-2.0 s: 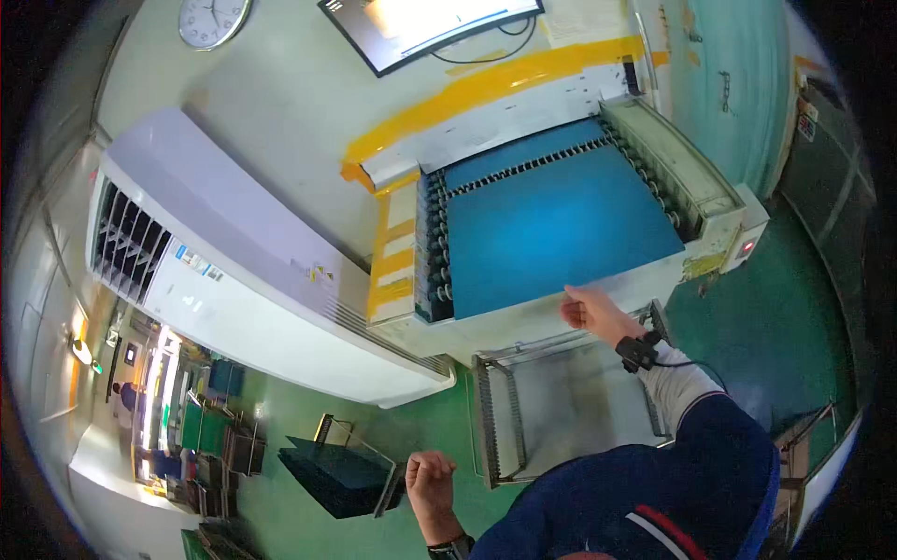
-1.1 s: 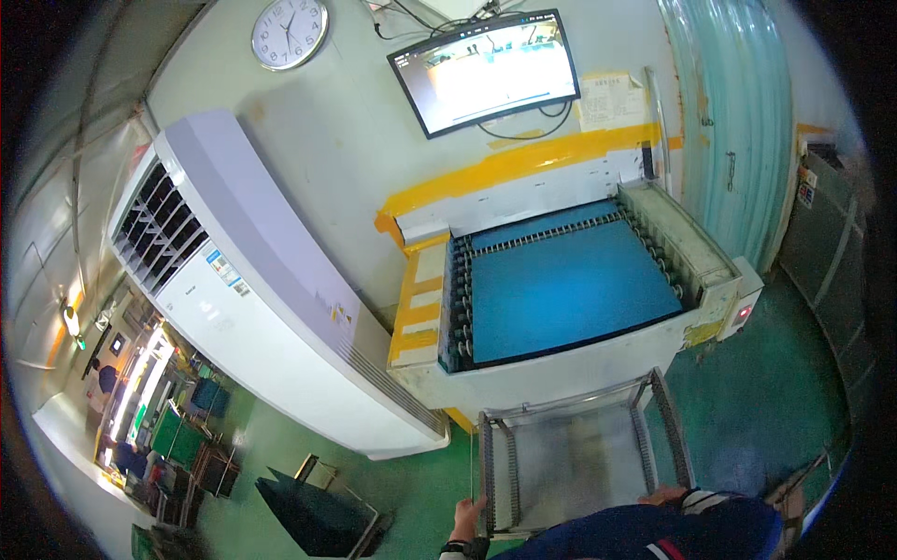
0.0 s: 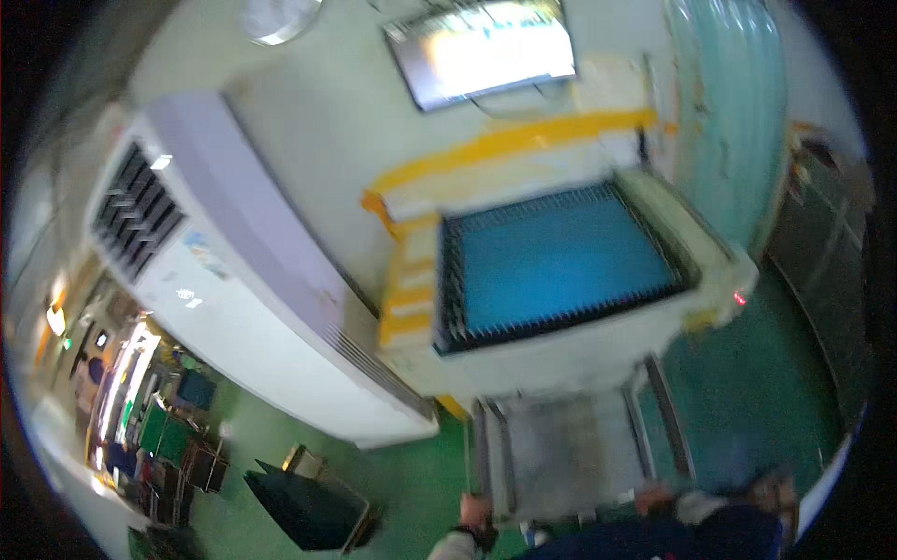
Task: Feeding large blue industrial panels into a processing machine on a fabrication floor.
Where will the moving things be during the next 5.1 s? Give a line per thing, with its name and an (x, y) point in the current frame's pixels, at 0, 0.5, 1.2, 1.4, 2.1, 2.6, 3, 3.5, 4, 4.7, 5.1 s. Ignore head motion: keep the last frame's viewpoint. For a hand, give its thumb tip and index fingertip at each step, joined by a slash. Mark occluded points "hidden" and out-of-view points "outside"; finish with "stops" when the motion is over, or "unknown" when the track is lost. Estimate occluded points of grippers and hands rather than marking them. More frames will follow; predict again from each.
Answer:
empty slotted metal rack: (575, 451) (583, 445) (575, 448) (572, 447) (552, 453) (550, 465) (548, 471) (545, 470) (546, 467) (552, 470) (562, 459)
left hand: (490, 499)/(476, 500) (492, 501)/(477, 499) (498, 510)/(483, 513) (502, 513)/(485, 516) (553, 530)/(560, 540) (549, 531)/(560, 533) (550, 532)/(561, 531) (549, 530)/(559, 533) (548, 530)/(560, 536) (548, 536)/(556, 538) (507, 514)/(513, 521)
right hand: (637, 461)/(645, 469) (673, 472)/(673, 489) (610, 441)/(613, 452) (571, 413)/(580, 422) (518, 403)/(529, 398) (524, 400)/(529, 395) (521, 400)/(528, 397) (526, 398)/(521, 399) (518, 397)/(526, 393) (532, 395)/(531, 395) (613, 379)/(610, 373)

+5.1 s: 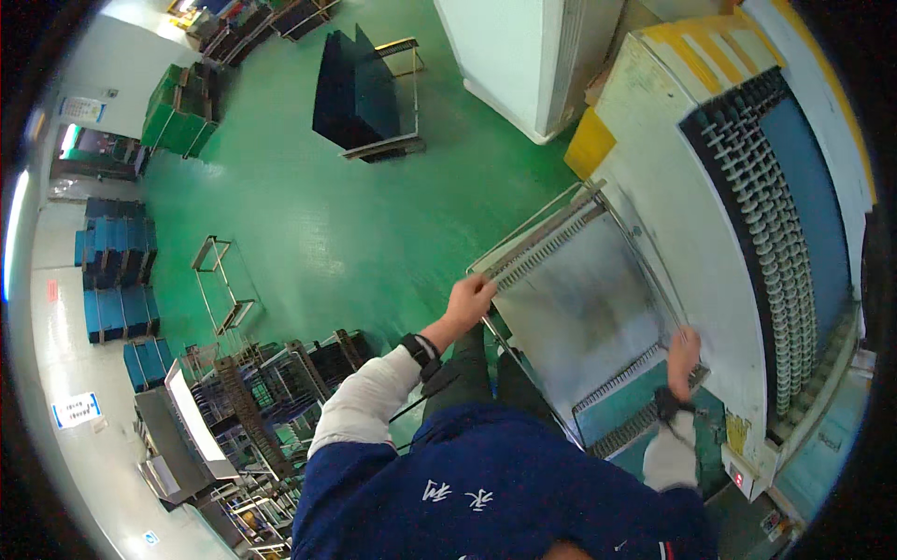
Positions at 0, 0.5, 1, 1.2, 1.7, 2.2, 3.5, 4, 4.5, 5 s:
empty slotted metal rack: (586, 319) (589, 327) (563, 339) (532, 332) (401, 273) (306, 194) (219, 183) (195, 203) (187, 239) (176, 270)
left hand: (494, 287)/(488, 296) (514, 259)/(501, 256) (477, 288)/(472, 290) (428, 286)/(427, 291) (292, 279)/(304, 288) (219, 234)/(230, 245) (168, 232)/(176, 237) (153, 253)/(161, 256) (168, 291)/(176, 292) (185, 314)/(187, 312)
right hand: (679, 334)/(684, 328) (657, 412)/(664, 410) (652, 356)/(661, 355) (638, 330)/(649, 329) (582, 274)/(597, 275) (478, 167)/(495, 168) (284, 132)/(298, 129) (248, 137)/(258, 130) (201, 175)/(203, 171) (168, 226)/(170, 223)

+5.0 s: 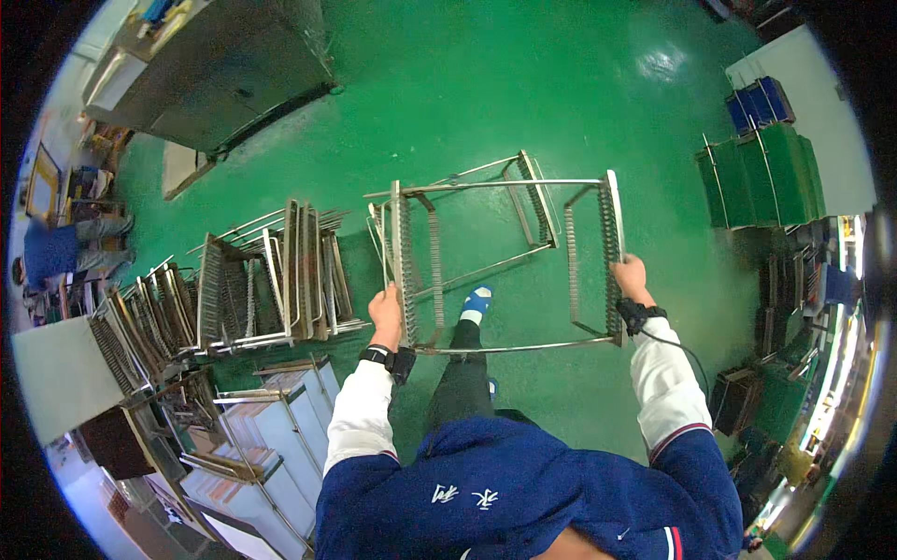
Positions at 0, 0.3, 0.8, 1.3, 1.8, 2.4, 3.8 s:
empty slotted metal rack: (505, 263) (487, 236) (470, 211) (464, 203) (482, 208) (521, 223) hidden
left hand: (392, 284)/(393, 303) (384, 267)/(388, 289) (386, 259)/(390, 273) (402, 253)/(398, 259) (418, 281)/(403, 274) (495, 321)/(491, 323) (649, 443)/(645, 438)
right hand: (616, 265)/(618, 265) (586, 228)/(589, 228) (549, 200)/(553, 203) (541, 203)/(549, 198) (545, 267)/(545, 265) (574, 400)/(571, 400) (551, 515)/(546, 512)

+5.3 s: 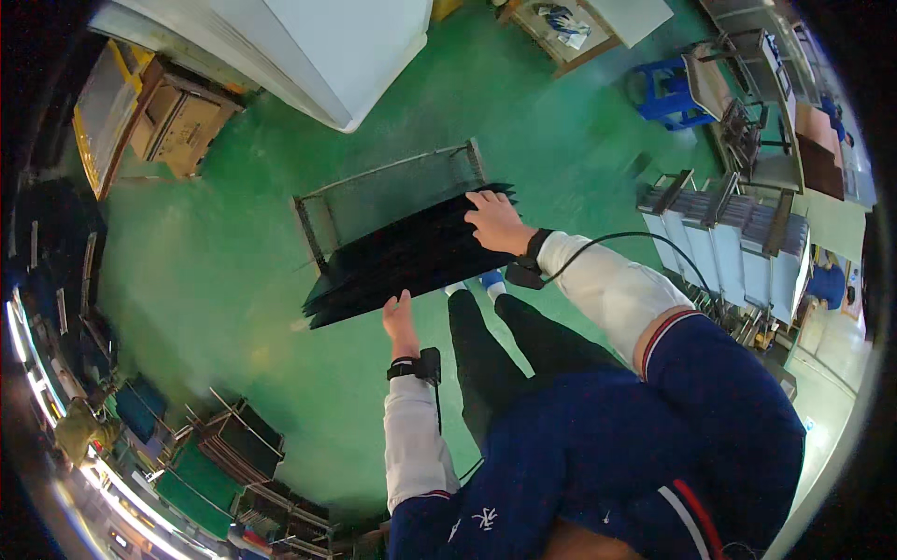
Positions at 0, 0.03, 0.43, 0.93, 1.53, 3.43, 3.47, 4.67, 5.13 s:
metal rack loaded with blue panels: (404, 241) (405, 242) (405, 247) (405, 244) (405, 244) (505, 140) (508, 134) (533, 76) (527, 78)
left hand: (405, 293)/(397, 298) (404, 292)/(398, 299) (396, 284)/(405, 297) (395, 288)/(400, 297) (384, 292)/(385, 299) (502, 138)/(501, 150) (508, 128)/(506, 141) (531, 59)/(524, 66) (530, 62)/(525, 69)
right hand: (480, 230)/(475, 220) (475, 230)/(469, 220) (453, 230)/(442, 222) (445, 235)/(437, 228) (450, 244)/(439, 233) (573, 126)/(570, 125) (579, 121)/(576, 120) (595, 69)/(597, 65) (584, 71)/(586, 71)

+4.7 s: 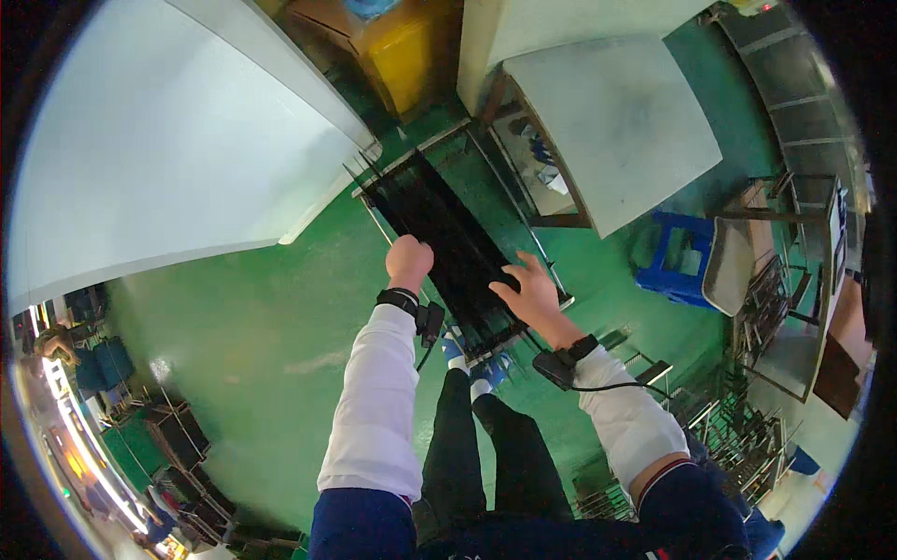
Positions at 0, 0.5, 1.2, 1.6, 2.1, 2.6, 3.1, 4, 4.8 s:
large blue panel: hidden (464, 215) (582, 187) hidden hidden hidden hidden hidden hidden
left hand: (423, 244)/(417, 249) (422, 247)/(418, 253) (520, 362)/(499, 361) (541, 374)/(533, 371) (515, 379)/(515, 378) (522, 402)/(522, 398) (591, 361)/(589, 359) (602, 348)/(596, 345) (630, 350)/(624, 350)
right hand: (498, 285)/(514, 272) (508, 264)/(518, 260) (639, 229)/(638, 218) (856, 251)/(847, 242) unknown

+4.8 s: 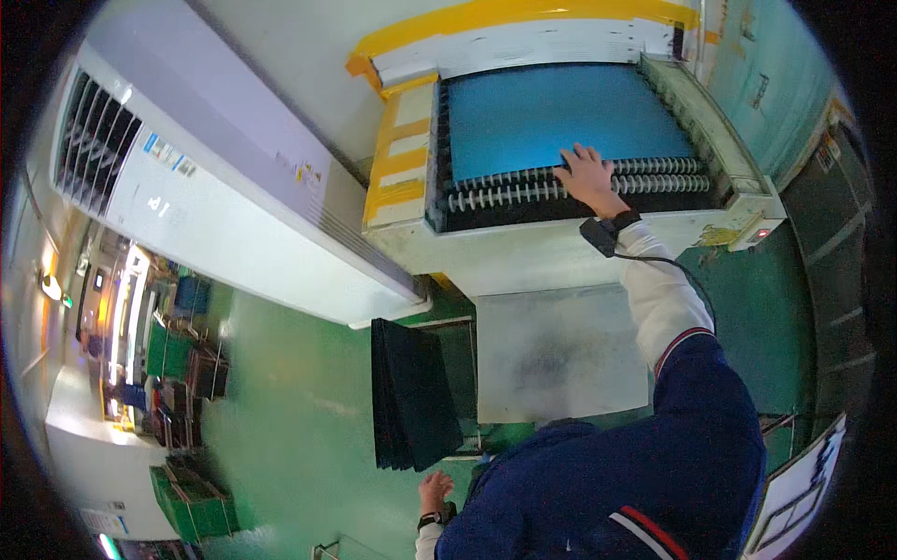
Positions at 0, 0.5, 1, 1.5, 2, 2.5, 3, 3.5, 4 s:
large blue panel: (563, 116) (536, 121) stops
large blue panel: hidden hidden hidden hidden hidden hidden (416, 381) (405, 380) (384, 413)
left hand: (439, 472)/(441, 474) (432, 461)/(436, 463) (426, 454)/(421, 452) (436, 447)/(419, 444) (441, 448)/(419, 444) (435, 430)/(425, 427) (429, 407)/(430, 408) (415, 415)/(413, 418) (362, 453)/(358, 464)
right hand: (561, 171)/(568, 151) (508, 239)/(506, 221) (477, 236)/(485, 205) (485, 236)/(495, 198) unknown

